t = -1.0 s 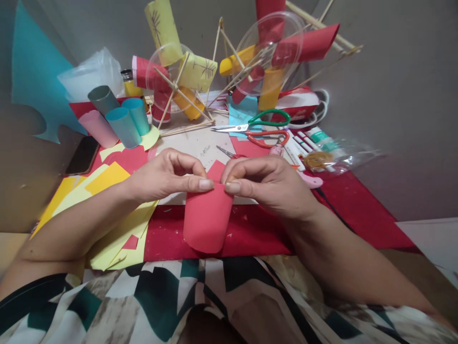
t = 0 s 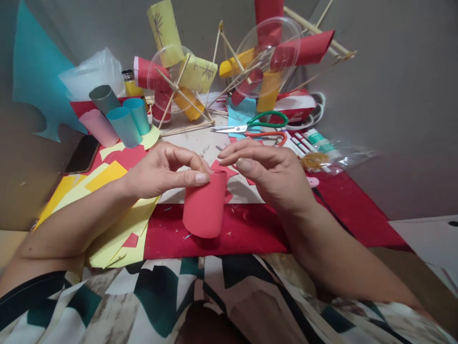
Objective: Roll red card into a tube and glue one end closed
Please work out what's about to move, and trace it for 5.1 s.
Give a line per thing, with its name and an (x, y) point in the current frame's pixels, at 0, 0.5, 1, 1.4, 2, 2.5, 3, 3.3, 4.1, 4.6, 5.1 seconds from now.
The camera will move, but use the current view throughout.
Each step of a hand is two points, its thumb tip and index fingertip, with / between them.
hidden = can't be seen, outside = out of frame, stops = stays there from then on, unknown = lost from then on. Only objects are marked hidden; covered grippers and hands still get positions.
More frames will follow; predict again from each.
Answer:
left hand: (214, 181)/(202, 189) (222, 183)/(201, 198) (209, 176)/(201, 181) (216, 184)/(206, 189) (214, 178)/(205, 179) (213, 162)/(204, 179) (212, 181)/(201, 186) (217, 180)/(207, 188) (216, 177)/(208, 188) (213, 170)/(202, 179) (210, 167)/(211, 184)
right hand: (229, 165)/(223, 170) (215, 183)/(218, 190) (224, 172)/(226, 185) (211, 181)/(212, 184) (223, 168)/(219, 177) (219, 170)/(223, 178) (224, 163)/(221, 177) (210, 180)/(215, 186) (212, 178)/(215, 179) (221, 165)/(232, 184) (212, 178)/(217, 184)

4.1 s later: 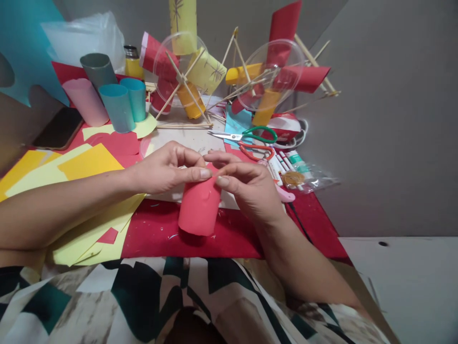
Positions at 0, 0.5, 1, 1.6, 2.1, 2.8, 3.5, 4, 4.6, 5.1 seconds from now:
red card tube: (200, 203) (207, 202) (201, 201) (202, 201) (196, 204) (196, 202) (211, 189) (206, 159) (195, 149) (216, 165)
left hand: (219, 178)/(206, 189) (217, 170)/(201, 178) (213, 167)/(209, 184) (209, 175)/(206, 179) (212, 180)/(204, 189) (216, 174)/(203, 180) (210, 158)/(202, 167) (189, 132)/(192, 135) (188, 126)/(180, 135) (222, 166)/(212, 168)
right hand: (213, 179)/(215, 180) (224, 166)/(231, 188) (212, 179)/(216, 185) (230, 160)/(218, 176) (209, 180)/(216, 193) (214, 172)/(211, 173) (228, 160)/(223, 164) (239, 144)/(239, 162) (250, 143)/(249, 144) (273, 132)/(271, 133)

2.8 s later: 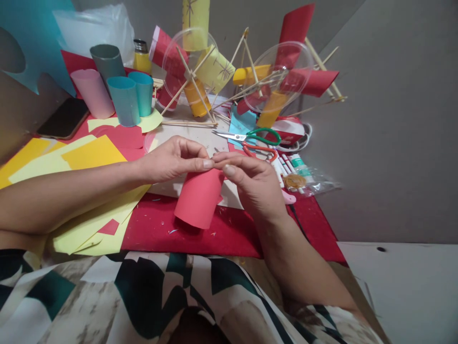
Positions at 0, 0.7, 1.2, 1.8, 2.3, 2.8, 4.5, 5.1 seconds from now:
red card tube: (200, 197) (215, 185) (211, 156) (200, 144) (221, 161) (220, 167) (220, 172) (220, 172)
left hand: (222, 168)/(208, 175) (218, 152)/(209, 162) (197, 127)/(198, 130) (196, 119)/(187, 129) (228, 161)/(218, 164) (228, 171)/(219, 170) (195, 159)/(201, 160) (196, 160)/(200, 163)
right hand: (220, 167)/(217, 167) (236, 155)/(230, 159) (246, 141)/(244, 160) (258, 140)/(256, 142) (281, 130)/(279, 131) (285, 126)/(287, 131) (280, 156)/(272, 147) (218, 179)/(216, 176)

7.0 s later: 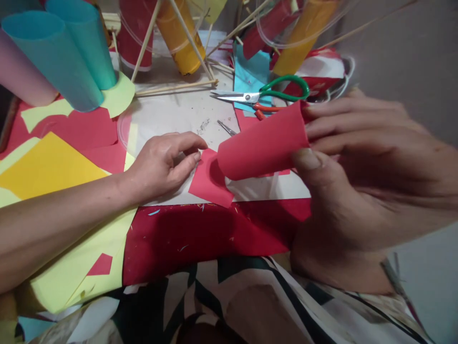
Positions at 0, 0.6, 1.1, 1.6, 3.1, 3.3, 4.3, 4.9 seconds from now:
red card tube: (263, 143) (232, 172) (221, 175) (218, 176) hidden (225, 166) (225, 166) (218, 159)
right hand: (273, 165)/(266, 163) (250, 191)/(251, 197) (230, 192)/(233, 198) (226, 191)/(229, 202) unknown

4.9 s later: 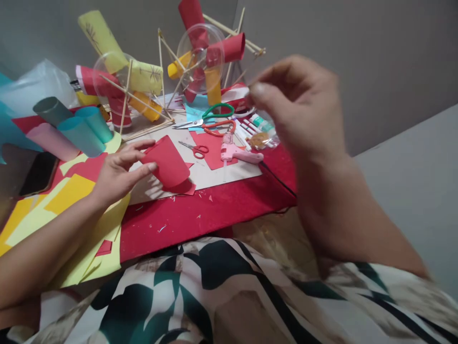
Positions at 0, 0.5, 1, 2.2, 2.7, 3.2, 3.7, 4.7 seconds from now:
red card tube: (167, 161) (147, 156) (138, 151) (163, 134) (163, 134) (163, 134) (163, 134) (169, 137)
red card scrap with a curved notch: (183, 183) (183, 183) (183, 183) (183, 183) (182, 183) (146, 163) (184, 179) (184, 179)
pink hot glue gun: (236, 153) (232, 152) hidden (230, 116) (229, 115) (226, 119) (226, 117) (232, 122)
left hand: (158, 166)/(153, 167) (129, 149)/(130, 147) (124, 144)/(121, 150) (161, 136)/(158, 119) (180, 176)/(179, 169) (136, 162)/(129, 162) (159, 160)/(159, 152) (154, 124)/(152, 126)
right hand: (247, 96)/(252, 99) (240, 160)/(239, 154) unknown

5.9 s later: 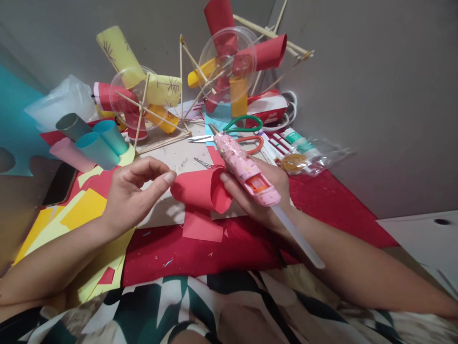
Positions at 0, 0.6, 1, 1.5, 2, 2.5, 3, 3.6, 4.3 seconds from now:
red card tube: (202, 190) (211, 181) (198, 175) (203, 230) (197, 210) (199, 203) (174, 171) stops
pink hot glue gun: (243, 168) (241, 165) (281, 149) (277, 165) (256, 164) (250, 167) (239, 192) (232, 198) (229, 198)
left hand: (175, 175)/(170, 180) (201, 169)/(197, 172) (186, 157)/(185, 162) (214, 193)/(205, 192) (205, 165)/(204, 172) (197, 187)/(192, 188) (177, 189)/(182, 187) (174, 181)/(179, 181) (175, 182)/(178, 180)
right hand: (216, 181)/(232, 183) (222, 174)/(233, 181) (238, 157)/(247, 171) (225, 188)/(219, 179) (215, 188)/(217, 181) (214, 181)/(216, 174) (211, 200)/(210, 200) (207, 202)/(215, 208) (208, 203)/(220, 208)

